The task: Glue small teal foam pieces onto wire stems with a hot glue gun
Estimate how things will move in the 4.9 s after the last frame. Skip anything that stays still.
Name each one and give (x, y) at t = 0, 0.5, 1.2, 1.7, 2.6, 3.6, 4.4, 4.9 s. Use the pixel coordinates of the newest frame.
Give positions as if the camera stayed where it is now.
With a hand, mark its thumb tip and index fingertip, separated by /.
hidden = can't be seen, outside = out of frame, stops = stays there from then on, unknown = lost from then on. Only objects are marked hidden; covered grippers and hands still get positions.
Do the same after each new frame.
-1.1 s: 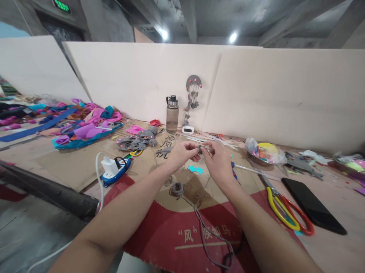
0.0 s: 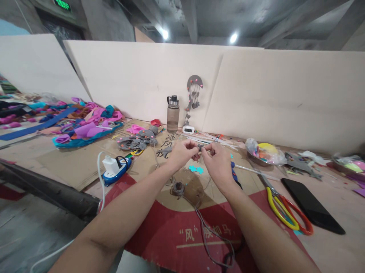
small gray bow piece on a cord: (200, 148) (204, 149) (201, 154) (200, 152) (200, 151) (191, 140) stops
left hand: (200, 149)/(198, 150) (205, 151)/(205, 151) (200, 154)/(201, 152) (198, 152)/(199, 151) (201, 152)/(198, 151) (191, 139)/(187, 141) stops
right hand: (204, 149)/(205, 153) (207, 148)/(209, 151) (204, 153)/(204, 154) (203, 152)/(202, 150) (203, 155)/(204, 150) (187, 169)/(189, 175) unknown

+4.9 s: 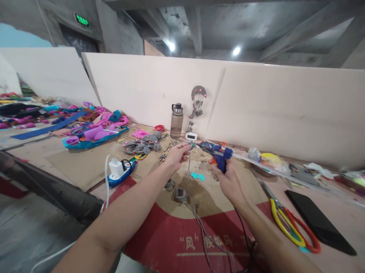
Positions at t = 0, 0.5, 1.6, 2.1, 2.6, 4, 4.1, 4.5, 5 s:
small gray bow piece on a cord: (192, 145) (193, 147) (193, 146) (197, 149) (199, 150) (200, 157) stops
blue hot glue gun: hidden (215, 153) (230, 169) (233, 175) stops
left hand: (193, 146)/(189, 147) (196, 148)/(192, 150) (194, 148)/(191, 148) (194, 151)/(195, 151) (199, 152)/(196, 152) (199, 157)/(198, 158) (198, 157)/(196, 158) (196, 156)/(196, 157) (201, 158)/(199, 157)

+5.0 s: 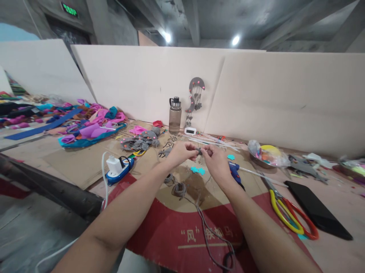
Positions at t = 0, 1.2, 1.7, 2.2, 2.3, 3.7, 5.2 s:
small gray bow piece on a cord: (200, 152) (189, 137) (191, 138) (193, 139) (193, 139) (193, 139) (197, 145)
blue hot glue gun: (234, 169) hidden (219, 150) (213, 148) (213, 148) (231, 165) (233, 168)
left hand: (200, 153)/(199, 152) (189, 138)/(187, 139) (191, 140)/(189, 140) (192, 141)/(191, 141) (192, 141)/(190, 141) (192, 141)/(190, 141) (198, 146)/(196, 146)

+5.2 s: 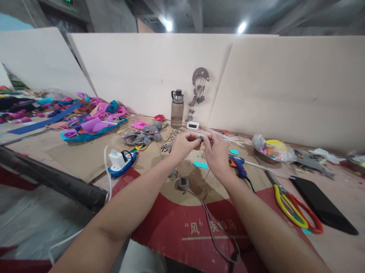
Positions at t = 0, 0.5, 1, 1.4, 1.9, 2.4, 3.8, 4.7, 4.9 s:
small gray bow piece on a cord: (201, 139) (199, 138) (199, 138) (202, 139) (202, 143) (199, 140) (203, 147) stops
left hand: (202, 140)/(200, 140) (198, 140)/(197, 140) (198, 140)/(197, 140) (203, 140)/(202, 141) (201, 145)/(199, 147) (199, 141)/(197, 143) (205, 141)/(201, 147) (204, 148)/(200, 150) (205, 149)/(201, 151)
right hand: (205, 136)/(204, 142) (202, 138)/(202, 143) (201, 139)/(202, 142) (204, 138)/(205, 140) (203, 143)/(203, 144) (202, 141)/(204, 141) (205, 147)/(209, 150) stops

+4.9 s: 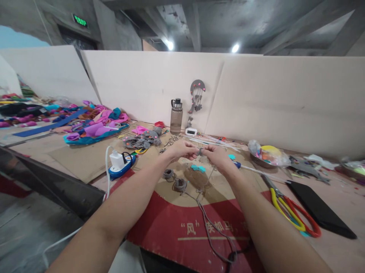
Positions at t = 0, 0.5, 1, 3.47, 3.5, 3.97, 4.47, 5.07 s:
small gray bow piece on a cord: (199, 152) (197, 148) (191, 140) (196, 139) (196, 139) (192, 137) (195, 136) (200, 140)
blue hot glue gun: (237, 165) (237, 165) (237, 165) (215, 151) (215, 150) (223, 150) (229, 158) (236, 168)
left hand: (201, 151)/(198, 153) (195, 149)/(194, 150) (192, 140)/(188, 141) (197, 140)/(193, 142) (197, 140)/(193, 142) (193, 138)/(189, 140) (196, 138)/(193, 140) (200, 141)/(198, 142)
right hand: (201, 150)/(203, 153) (200, 149)/(202, 148) (189, 156)/(187, 161) unknown

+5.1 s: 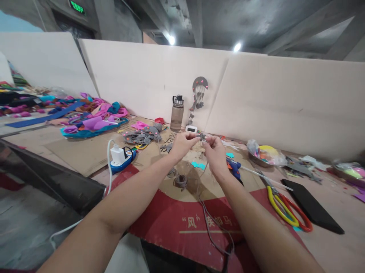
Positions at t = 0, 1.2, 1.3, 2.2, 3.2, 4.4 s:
small gray bow piece on a cord: (202, 137) (205, 141) (205, 141) (204, 147) (202, 151) (201, 150)
left hand: (202, 139)/(200, 139) (207, 141)/(205, 143) (207, 142)/(205, 143) (203, 149)/(204, 148) (190, 142)/(193, 143) (203, 153)/(198, 152)
right hand: (203, 141)/(207, 141) (209, 142)/(210, 144) (209, 142)/(210, 144) (207, 148)/(208, 150) (205, 153)/(207, 156) (206, 150)/(206, 149)

